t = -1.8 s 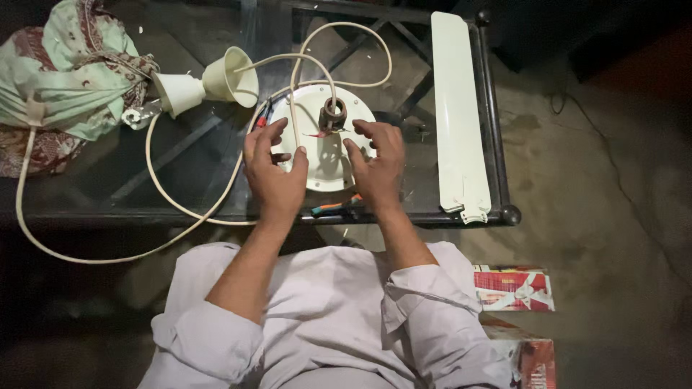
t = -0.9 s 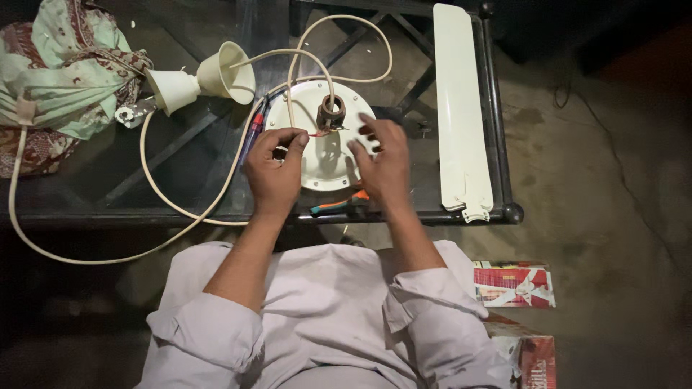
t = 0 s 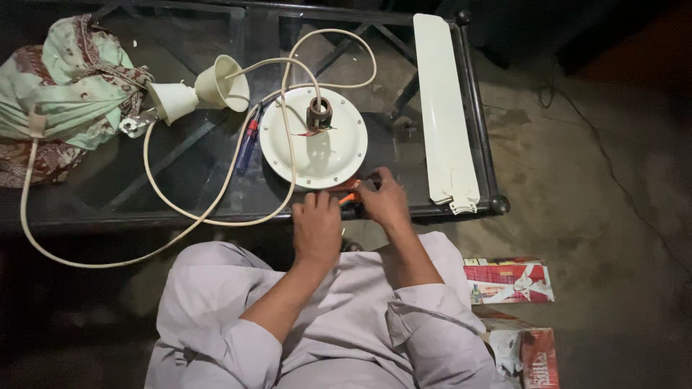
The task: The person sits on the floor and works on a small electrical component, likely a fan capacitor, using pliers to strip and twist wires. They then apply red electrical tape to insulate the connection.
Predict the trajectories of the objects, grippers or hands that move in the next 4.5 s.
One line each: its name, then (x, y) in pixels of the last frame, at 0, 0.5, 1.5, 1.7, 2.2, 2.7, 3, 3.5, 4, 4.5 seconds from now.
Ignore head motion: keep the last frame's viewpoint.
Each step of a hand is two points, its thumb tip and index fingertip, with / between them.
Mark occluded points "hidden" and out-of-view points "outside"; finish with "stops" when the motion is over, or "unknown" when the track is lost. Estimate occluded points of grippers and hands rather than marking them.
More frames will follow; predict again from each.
orange and teal pliers: (350, 192) (369, 186) (392, 141) (388, 139) (381, 138) (379, 137) (378, 136) (382, 141) (381, 153) (384, 134)
left hand: (335, 216)/(334, 204) (363, 209)/(357, 202) (329, 133)/(334, 136) stops
right hand: (357, 182)/(373, 173) (376, 172)/(418, 169) (404, 161)/(403, 122) (394, 152)/(397, 120) (396, 150)/(391, 115) (391, 149)/(388, 114) (391, 148)/(387, 114) (381, 158)/(391, 136) (379, 164)/(385, 175) (404, 142)/(394, 105)

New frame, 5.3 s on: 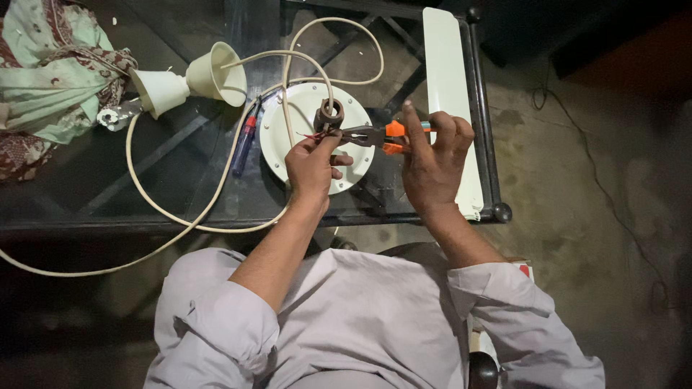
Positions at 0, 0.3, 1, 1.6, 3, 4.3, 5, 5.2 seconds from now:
orange and teal pliers: (393, 137) (392, 137) (393, 155) (403, 135) (390, 149) (371, 197) (349, 198) (349, 198)
thin red fan wires: (313, 135) (313, 135) (313, 135) (313, 135) (313, 135) (330, 129) (331, 138) (333, 138)
left hand: (336, 135)/(336, 140) (335, 134)/(337, 137) (336, 133)/(340, 135) (336, 133)/(340, 135) (336, 133)/(338, 137) (326, 136)/(322, 128) (319, 142)/(325, 148) (317, 142)/(326, 150)
right hand: (408, 138)/(403, 104) (412, 148)/(404, 110) (396, 166)/(407, 178) (429, 156)/(417, 111) (404, 166)/(401, 148) (367, 203)/(358, 204) (346, 210)/(339, 205) (345, 209)/(338, 204)

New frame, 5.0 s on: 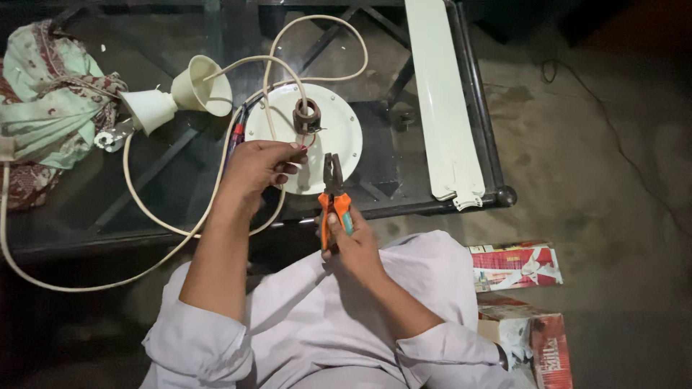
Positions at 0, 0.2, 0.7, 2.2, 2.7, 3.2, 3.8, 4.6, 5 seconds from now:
orange and teal pliers: (334, 201) (335, 201) (317, 216) (303, 212) (305, 213) (311, 214) (313, 214) stops
left hand: (295, 148)/(303, 154) (292, 149)/(303, 155) (301, 152)/(313, 155) (306, 152)/(318, 156) (303, 151)/(317, 153) (302, 148)/(314, 150) (303, 146)/(316, 151) (312, 149)/(317, 154) (310, 150)/(318, 154)
right hand: (330, 214)/(325, 208) (330, 213)/(325, 208) (321, 231)/(304, 225) (303, 228)/(287, 224) (304, 228)/(288, 240) (313, 230)/(295, 243) (317, 227)/(295, 236) (315, 231)/(313, 227) (319, 231)/(310, 234)

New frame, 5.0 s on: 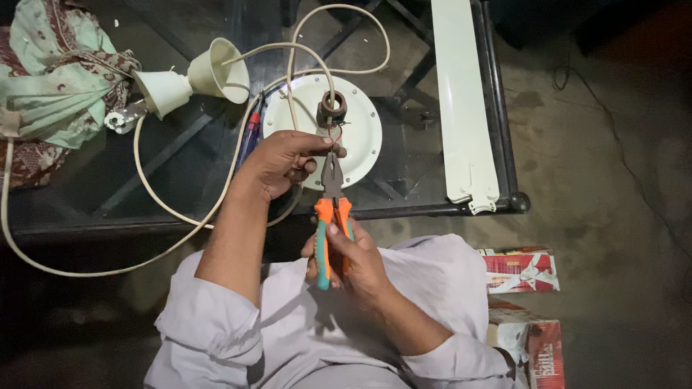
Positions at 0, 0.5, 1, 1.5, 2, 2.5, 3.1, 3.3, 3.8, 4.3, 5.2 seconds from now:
orange and teal pliers: (333, 206) (333, 207) (338, 207) (339, 207) (337, 213) (335, 210) (340, 208) (341, 205) (349, 192) stops
thin red fan wires: (336, 136) (336, 137) (338, 137) (339, 137) (340, 137) (338, 137) (332, 142) (328, 142) (328, 142) stops
left hand: (329, 142)/(336, 147) (328, 140)/(337, 145) (329, 141)/(336, 148) (332, 141)/(337, 149) (332, 142)/(337, 145) (328, 142)/(334, 148) (316, 161)/(315, 151) (316, 161)/(312, 150) (315, 159)/(313, 148) (308, 151)/(306, 150) (308, 158)/(300, 153)
right hand: (334, 225)/(323, 227) (325, 234)/(324, 225) (358, 222)/(330, 220) (322, 240)/(333, 224) (322, 246)/(337, 220) (347, 220)/(329, 214) (341, 223)/(337, 211) (340, 219)/(337, 206) (345, 202)/(347, 194) stops

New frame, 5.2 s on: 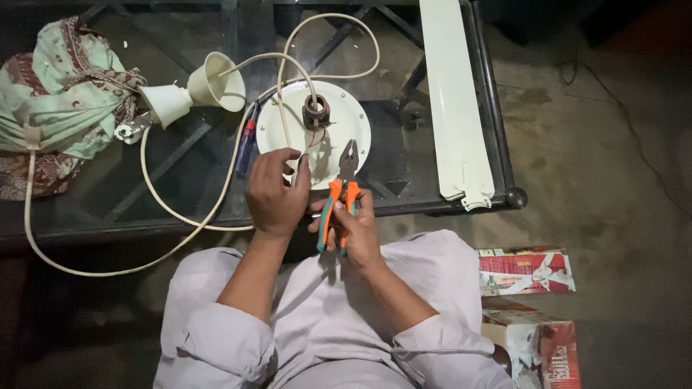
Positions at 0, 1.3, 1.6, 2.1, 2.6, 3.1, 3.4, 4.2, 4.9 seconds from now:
left hand: (304, 158)/(295, 153) (305, 155)/(310, 155) (302, 152)/(308, 155) (301, 153)/(308, 157) (294, 152)/(312, 160) (305, 160)/(298, 147) (303, 156)/(301, 151) (300, 151)/(306, 154) (296, 148)/(305, 159)

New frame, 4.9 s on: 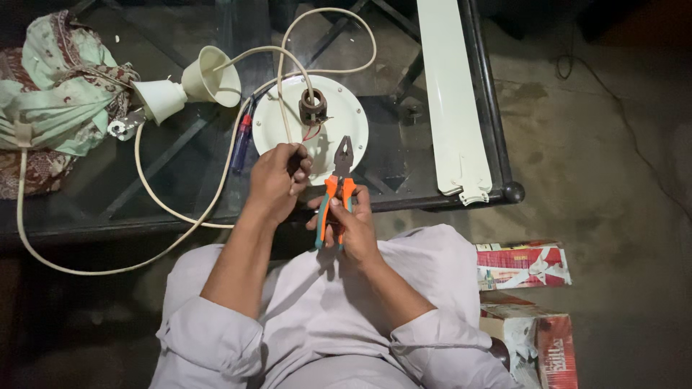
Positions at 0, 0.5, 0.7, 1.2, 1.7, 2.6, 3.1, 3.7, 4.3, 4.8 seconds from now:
orange and teal pliers: (339, 185) (321, 200) (308, 205) (307, 205) (308, 205) (318, 204) (333, 203) (345, 202) (337, 209) (321, 209)
left hand: (292, 146)/(301, 156) (274, 138)/(280, 134) (302, 131)/(301, 135) (307, 135)/(316, 141) (313, 139)/(324, 141) stops
right hand: (335, 198)/(340, 189) (321, 215)/(323, 203) (307, 221)/(307, 206) (308, 222)/(305, 202) (304, 222)/(304, 204) (315, 220)/(320, 211) (322, 224)/(333, 195) (348, 236)/(356, 181) (341, 250)/(324, 226) (320, 249)/(310, 211)

